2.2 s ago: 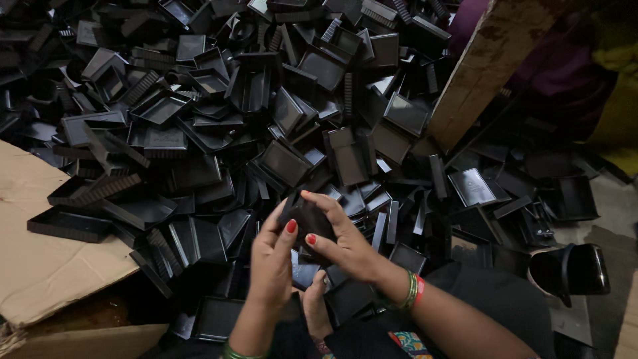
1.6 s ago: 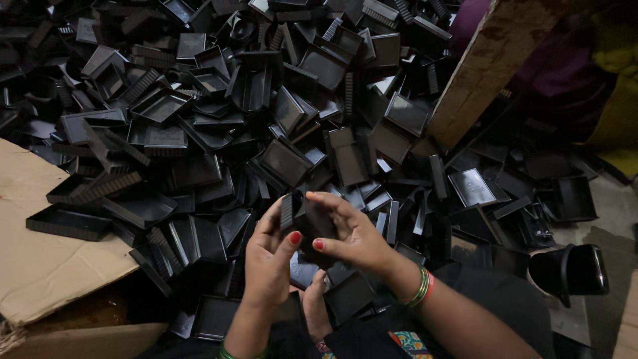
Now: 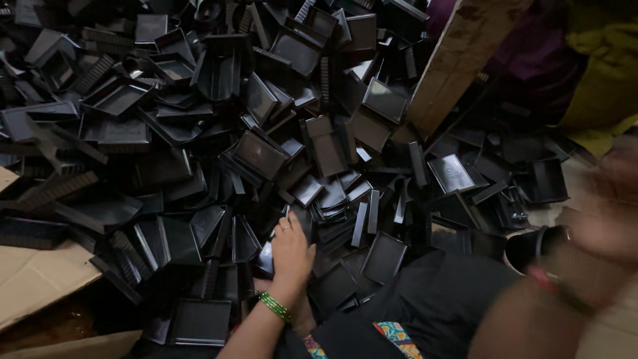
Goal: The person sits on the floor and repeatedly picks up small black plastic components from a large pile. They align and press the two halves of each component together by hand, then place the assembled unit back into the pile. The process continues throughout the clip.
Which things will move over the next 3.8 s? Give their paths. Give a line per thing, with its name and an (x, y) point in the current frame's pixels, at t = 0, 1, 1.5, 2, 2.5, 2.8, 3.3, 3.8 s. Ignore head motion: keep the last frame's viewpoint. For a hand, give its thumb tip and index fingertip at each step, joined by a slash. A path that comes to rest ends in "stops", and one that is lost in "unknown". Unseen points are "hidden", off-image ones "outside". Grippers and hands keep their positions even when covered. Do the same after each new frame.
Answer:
black ribbed plastic case half: hidden (225, 216) (279, 221) (267, 217) (275, 218) (274, 218) (300, 243) hidden
black plain plastic case half: hidden (334, 196) (298, 220) (287, 218) (288, 219) (285, 219) (308, 241) hidden
left hand: (314, 247)/(288, 212) (227, 231)/(221, 225) (274, 222)/(286, 214) (285, 226)/(278, 210) (288, 227)/(286, 218) (287, 228)/(285, 220) (297, 237)/(295, 227) (258, 237)/(239, 221)
right hand: outside/(622, 150) (338, 208)/(342, 180) (293, 238)/(288, 193) (292, 222)/(284, 191) (292, 220)/(284, 188) (290, 224)/(278, 193) (310, 203)/(312, 205) (513, 149)/(484, 145)

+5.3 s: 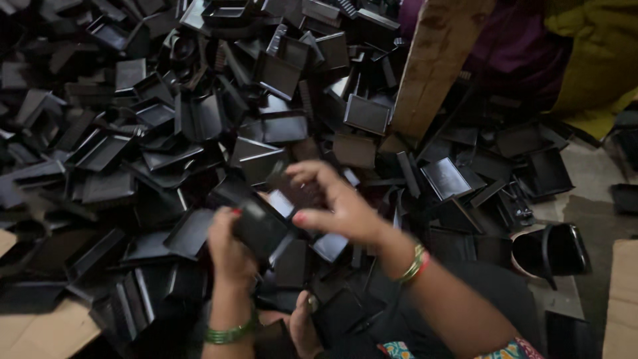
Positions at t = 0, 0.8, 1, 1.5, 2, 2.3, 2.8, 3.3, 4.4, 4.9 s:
black ribbed plastic case half: (259, 229) (252, 262) (250, 255) (292, 232) hidden hidden hidden hidden hidden hidden
black plain plastic case half: (302, 191) (266, 259) (260, 252) (298, 236) hidden hidden hidden hidden hidden hidden
black ribbed plastic case half: hidden hidden hidden hidden hidden hidden (279, 270) (270, 252) (267, 245) (268, 245)
black plain plastic case half: hidden (314, 230) (314, 230) (314, 230) (314, 230) (304, 231) (301, 239) (291, 245) (277, 250) (276, 249)
left hand: (229, 210)/(234, 208) (205, 248)/(241, 223) (220, 247)/(245, 219) (280, 249)/(278, 245) (278, 268)/(262, 246) (313, 271)/(278, 229) (294, 266)/(260, 236) (289, 273)/(269, 230) (287, 267)/(262, 230) (287, 264)/(271, 231)
right hand: (301, 222)/(293, 175) (264, 283)/(252, 231) (268, 270)/(258, 231) (303, 207)/(309, 207) unknown

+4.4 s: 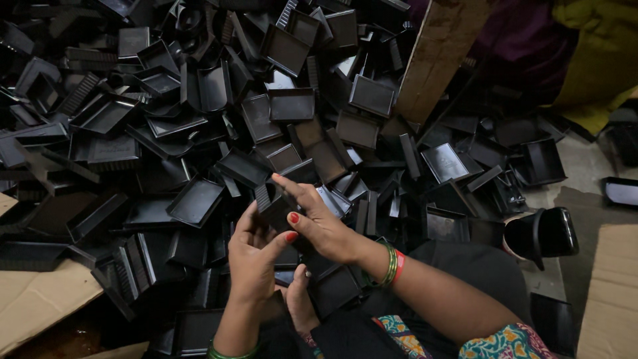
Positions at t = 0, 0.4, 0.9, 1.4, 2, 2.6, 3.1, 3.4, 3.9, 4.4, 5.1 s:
black ribbed plastic case half: (272, 211) (273, 211) (302, 214) hidden hidden hidden hidden hidden hidden hidden hidden
black plain plastic case half: (285, 210) (284, 209) (307, 214) hidden hidden hidden hidden hidden hidden hidden hidden
black ribbed plastic case half: hidden hidden hidden hidden hidden hidden (180, 247) (181, 221) (251, 260) (242, 261) (252, 254)
black plain plastic case half: hidden hidden hidden hidden hidden hidden hidden (324, 234) (273, 251) (259, 253) (265, 249)
left hand: (290, 234)/(266, 199) (290, 231)/(275, 201) (304, 221)/(302, 219) (178, 266)/(133, 262) (193, 267)/(152, 250) (197, 253)/(168, 252) (197, 243)/(165, 248) (193, 227)/(162, 228) (243, 267)/(257, 244) (254, 272)/(248, 240) (257, 279)/(255, 243)
right hand: (290, 219)/(278, 179) (299, 217)/(279, 176) (311, 185)/(314, 191) (576, 163)/(507, 152) (273, 260)/(278, 215) (319, 217)/(313, 207) (298, 251)/(309, 220) (315, 245)/(326, 216) (269, 228)/(264, 205) (243, 269)/(244, 218) (262, 266)/(258, 218)

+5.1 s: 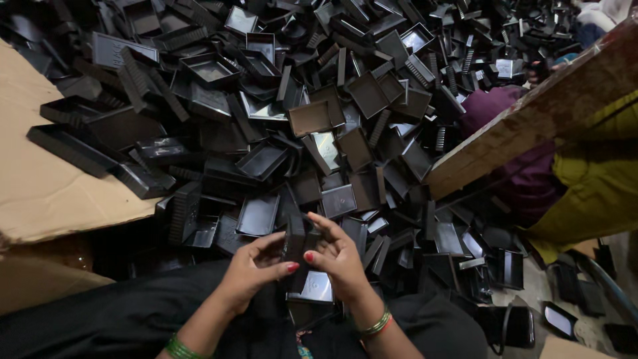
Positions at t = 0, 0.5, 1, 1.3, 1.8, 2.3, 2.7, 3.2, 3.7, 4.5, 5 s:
black ribbed plastic case half: (294, 244) (301, 245) (306, 257) (403, 251) hidden hidden hidden hidden hidden hidden hidden
black plain plastic case half: (307, 245) (310, 246) (313, 259) (409, 252) hidden hidden hidden hidden hidden hidden hidden
black ribbed plastic case half: hidden hidden hidden hidden (217, 183) (204, 221) (248, 254) (289, 250) (283, 242) (287, 251) hidden
black plain plastic case half: hidden hidden hidden hidden hidden (291, 202) (281, 233) (307, 256) (293, 243) (291, 256) hidden
left hand: (291, 269)/(291, 236) (299, 275)/(297, 240) (311, 269)/(304, 266) (261, 229)/(241, 208) (201, 200)/(191, 181) (201, 195)/(233, 195) (255, 233)/(273, 230) (289, 247)/(287, 221) (280, 250)/(280, 223) (290, 255)/(285, 242) (220, 212)/(202, 199)
right hand: (309, 258)/(312, 216) (309, 258)/(308, 216) (324, 235)/(317, 246) (428, 243)/(416, 245) (331, 218)/(326, 213) (285, 207)/(295, 189) (280, 228)/(285, 211) (310, 241)/(310, 212) (294, 251)/(295, 216) (310, 231)/(312, 242) outside

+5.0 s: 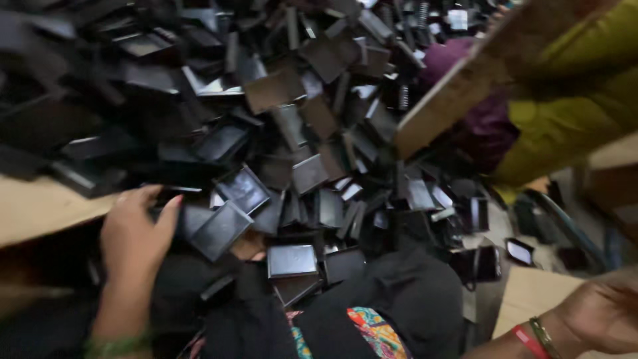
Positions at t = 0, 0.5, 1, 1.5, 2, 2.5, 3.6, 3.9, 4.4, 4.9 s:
black plain plastic case half: (221, 229) (235, 223) (235, 206) (241, 212) (236, 211) (242, 213) (244, 214) (243, 213) (249, 211) (231, 214)
black ribbed plastic case half: (242, 189) (238, 186) (265, 184) (251, 213) (249, 213) (253, 211) (256, 206) (256, 207) (262, 204) (237, 209)
left hand: (182, 201)/(160, 189) (240, 243)/(221, 205) (241, 203)/(235, 191) (244, 220)/(231, 195) (249, 224)/(229, 194) (250, 228)/(235, 197) (256, 233)/(236, 197) (254, 235)/(234, 198) (257, 240)/(240, 200) (238, 227)/(218, 191)
right hand: outside/(626, 268) (246, 189)/(256, 173) (256, 202)/(255, 195) (253, 201)/(247, 177) (260, 203)/(245, 177) (262, 205)/(250, 176) (264, 208)/(256, 177) (263, 211)/(254, 179) (274, 208)/(258, 177) (259, 218)/(241, 187)

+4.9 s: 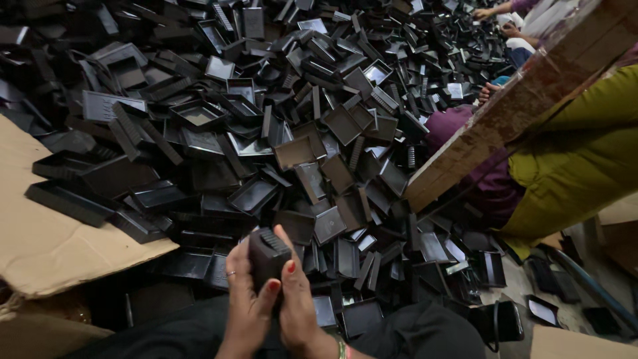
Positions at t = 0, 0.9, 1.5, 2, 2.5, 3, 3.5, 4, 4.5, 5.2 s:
black plain plastic case half: (263, 259) (268, 284) (388, 269) hidden hidden hidden hidden hidden hidden hidden
black ribbed plastic case half: (274, 253) (273, 279) (395, 263) hidden hidden hidden hidden hidden hidden hidden
black ribbed plastic case half: hidden hidden hidden hidden hidden (247, 251) (254, 280) (263, 275) (266, 271) (309, 277)
black plain plastic case half: hidden (286, 265) (286, 265) (286, 265) (276, 261) (300, 256) (265, 278) (271, 273) (273, 272) (316, 279)
left hand: (274, 270)/(256, 237) (255, 257)/(244, 268) (264, 263)/(244, 261) (253, 273)/(226, 257) (214, 258)/(215, 252) (226, 244)/(224, 225) (225, 238)/(235, 243) (248, 250)/(271, 254) (250, 261)/(269, 250) (292, 276)/(289, 265)
right hand: (295, 262)/(277, 234) (267, 303)/(266, 277) (405, 279)/(406, 264) outside/(637, 293) (266, 292)/(261, 245) (313, 243)/(306, 226) (288, 258)/(259, 251) (272, 286)/(276, 237) (267, 279)/(273, 242) (331, 245)/(326, 250)

